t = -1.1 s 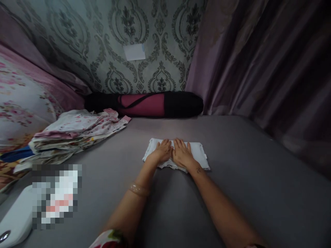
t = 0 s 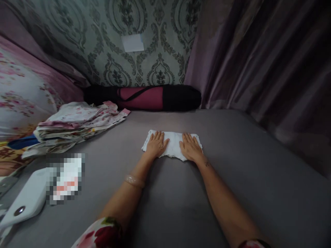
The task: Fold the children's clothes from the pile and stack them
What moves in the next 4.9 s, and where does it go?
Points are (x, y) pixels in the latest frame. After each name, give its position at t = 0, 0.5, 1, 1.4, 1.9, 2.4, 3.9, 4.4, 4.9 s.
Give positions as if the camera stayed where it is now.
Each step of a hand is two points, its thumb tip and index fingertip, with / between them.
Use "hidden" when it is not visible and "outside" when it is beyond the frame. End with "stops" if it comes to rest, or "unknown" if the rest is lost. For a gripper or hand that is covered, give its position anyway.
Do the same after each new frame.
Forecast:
white folded garment: (173, 144) (172, 145) (169, 145) (170, 146) (169, 146) (171, 145) (174, 146) (174, 147) (203, 147)
left hand: (168, 141)/(164, 134) (159, 139)/(156, 132) (151, 136)/(152, 129) (141, 132)/(142, 127) (141, 132)/(142, 128) (145, 131)/(146, 127) (152, 137)/(147, 139) (153, 140)/(149, 139) unknown
right hand: (180, 143)/(183, 135) (187, 142)/(190, 135) (168, 138)/(171, 130) (161, 139)/(166, 132) (149, 139)/(154, 132) (145, 140)/(148, 132) (200, 142)/(202, 146) (196, 148)/(197, 145) (233, 149)/(230, 147)

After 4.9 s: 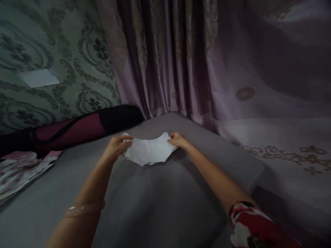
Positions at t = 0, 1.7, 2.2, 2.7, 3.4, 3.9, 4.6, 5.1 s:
white folded garment: (149, 150) (193, 138) (180, 141) (161, 145) stops
pink patterned long-sleeve child's shirt: (21, 169) (21, 169) (21, 169) (21, 169) (21, 169) outside outside outside
right hand: (169, 141)/(169, 140) (184, 138)/(185, 133) unknown

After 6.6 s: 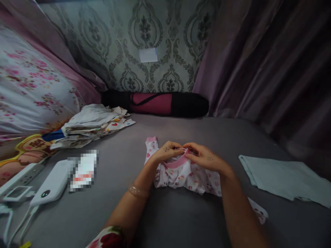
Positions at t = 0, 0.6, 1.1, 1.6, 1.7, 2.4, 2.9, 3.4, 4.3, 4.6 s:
pink patterned long-sleeve child's shirt: (181, 174) (194, 165) (193, 162) (190, 159) (188, 160) (191, 112) (189, 111) (182, 129) (182, 129) (183, 119)
left hand: (187, 152)/(186, 155) (181, 159)/(175, 151) (178, 144)/(175, 147) (165, 141)/(165, 141) (158, 142)/(158, 141) (157, 80)/(154, 84) (163, 82)/(158, 85) (151, 81)/(149, 86) (154, 86)/(155, 89) (141, 75)/(143, 78)
right hand: (186, 154)/(181, 149) (203, 144)/(203, 146) (208, 142)/(205, 142) (212, 145)/(207, 142) (219, 152)/(210, 143) (235, 82)/(231, 87) (232, 74)/(230, 84) (221, 86)/(220, 91) (229, 87)/(225, 92) (242, 76)/(234, 78)

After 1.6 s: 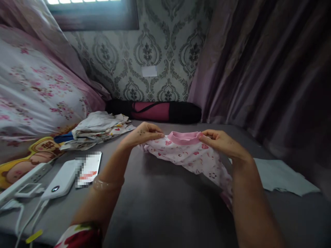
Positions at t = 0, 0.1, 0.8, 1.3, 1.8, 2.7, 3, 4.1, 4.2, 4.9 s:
pink patterned long-sleeve child's shirt: (184, 152) (182, 150) (184, 115) (182, 115) (178, 129) (177, 129) (178, 120) (174, 173) (174, 172) (171, 163)
left hand: (164, 136)/(164, 138) (159, 136)/(159, 137) (158, 92)/(156, 95) (162, 93)/(159, 96) (154, 93)/(152, 96) (156, 96)/(157, 98) (148, 89)/(149, 90) (155, 141)/(155, 143) (155, 140)/(155, 142) (159, 134)/(158, 135)
right hand: (200, 139)/(197, 139) (203, 143)/(198, 139) (211, 95)/(211, 98) (210, 89)/(211, 95) (203, 97)/(204, 100) (208, 97)/(207, 101) (214, 91)/(211, 92) (187, 143)/(188, 146) (186, 143)/(187, 145) (182, 137)/(182, 135)

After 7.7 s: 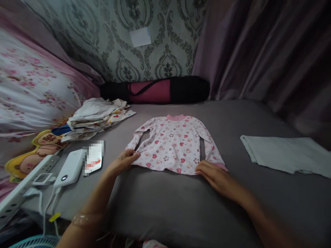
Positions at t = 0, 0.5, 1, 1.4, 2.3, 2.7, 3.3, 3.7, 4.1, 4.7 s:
left hand: (142, 154)/(136, 159) (138, 160)/(130, 162) (202, 168)/(199, 170) (208, 170)/(202, 166) (206, 178)/(206, 173) (204, 178)/(204, 180) (208, 179)/(206, 183) (214, 182)/(211, 183) (217, 190)/(213, 184) (127, 148)/(125, 151)
right hand: (200, 173)/(197, 178) (206, 175)/(206, 182) (220, 167)/(223, 166) (249, 128)/(250, 127) (244, 123)/(244, 123) (207, 120)/(203, 118) (191, 125)/(194, 119) (191, 125)/(194, 119) (190, 128)/(192, 119) (181, 154)/(179, 146)

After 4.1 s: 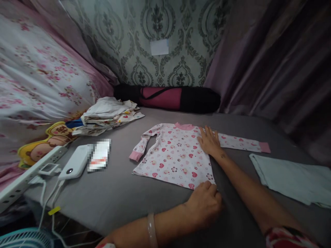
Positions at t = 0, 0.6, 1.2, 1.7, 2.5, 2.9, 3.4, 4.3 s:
left hand: (223, 209)/(218, 203) (133, 150)/(131, 152) (119, 125)/(116, 123) (123, 113)/(124, 115) (148, 129)/(145, 133) (154, 147)/(152, 150) (148, 155)/(145, 159) (136, 169)/(134, 172)
right hand: (198, 139)/(200, 130) (187, 164)/(185, 156) (166, 158)/(164, 151) (160, 130)/(161, 126) (157, 130)/(160, 124) (157, 130)/(161, 124) (157, 130)/(160, 124) (139, 169)/(142, 157)

